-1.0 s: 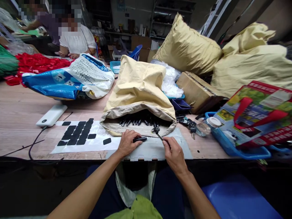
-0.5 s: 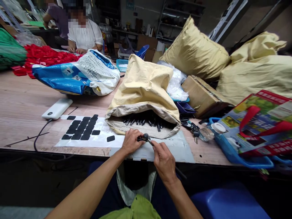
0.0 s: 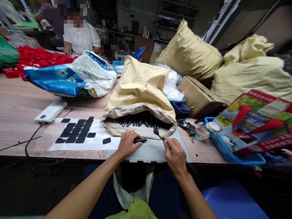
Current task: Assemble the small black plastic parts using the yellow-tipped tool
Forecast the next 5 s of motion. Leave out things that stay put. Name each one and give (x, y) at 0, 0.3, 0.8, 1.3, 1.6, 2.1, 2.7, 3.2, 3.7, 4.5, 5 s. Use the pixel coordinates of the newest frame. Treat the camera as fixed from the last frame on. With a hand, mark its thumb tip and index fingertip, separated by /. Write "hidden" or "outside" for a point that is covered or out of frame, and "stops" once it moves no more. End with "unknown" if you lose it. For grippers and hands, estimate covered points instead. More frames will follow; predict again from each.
small yellow-tipped hammer: (171, 149) (178, 142) (178, 143) (178, 143) (178, 143) (178, 143) (177, 143) (166, 152) (165, 157) (183, 148) (183, 148)
small black plastic part: (140, 140) (140, 140) (147, 179) hidden hidden hidden hidden hidden hidden hidden hidden
left hand: (141, 143)/(141, 139) (141, 143)/(140, 139) (144, 177)/(148, 174) (141, 149)/(142, 147) (130, 117)/(128, 118) (144, 141)/(143, 140) (143, 142)/(143, 139) (144, 143)/(144, 139) (143, 143)/(144, 140) (142, 139)/(143, 139) (140, 139)/(142, 139)
right hand: (165, 142)/(162, 136) (170, 139)/(167, 136) (169, 141)/(168, 138) (169, 141)/(168, 138) (169, 141)/(168, 138) (169, 141)/(168, 138) (169, 139)/(168, 137) (160, 144)/(156, 137) (157, 149)/(152, 141) (158, 139)/(154, 135) (146, 142)/(145, 140)

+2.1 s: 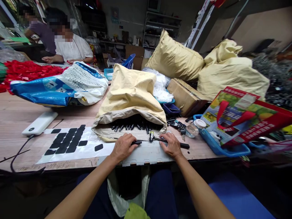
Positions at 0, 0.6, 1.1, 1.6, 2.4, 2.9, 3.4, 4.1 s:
small yellow-tipped hammer: (169, 142) (168, 141) (154, 151) (155, 156) (172, 146) stops
right hand: (161, 141)/(160, 138) (161, 139)/(160, 138) (150, 145)/(147, 139) (148, 150)/(144, 143) (148, 140)/(145, 136) (137, 144)/(137, 142) (137, 145)/(136, 144) (135, 145)/(135, 143)

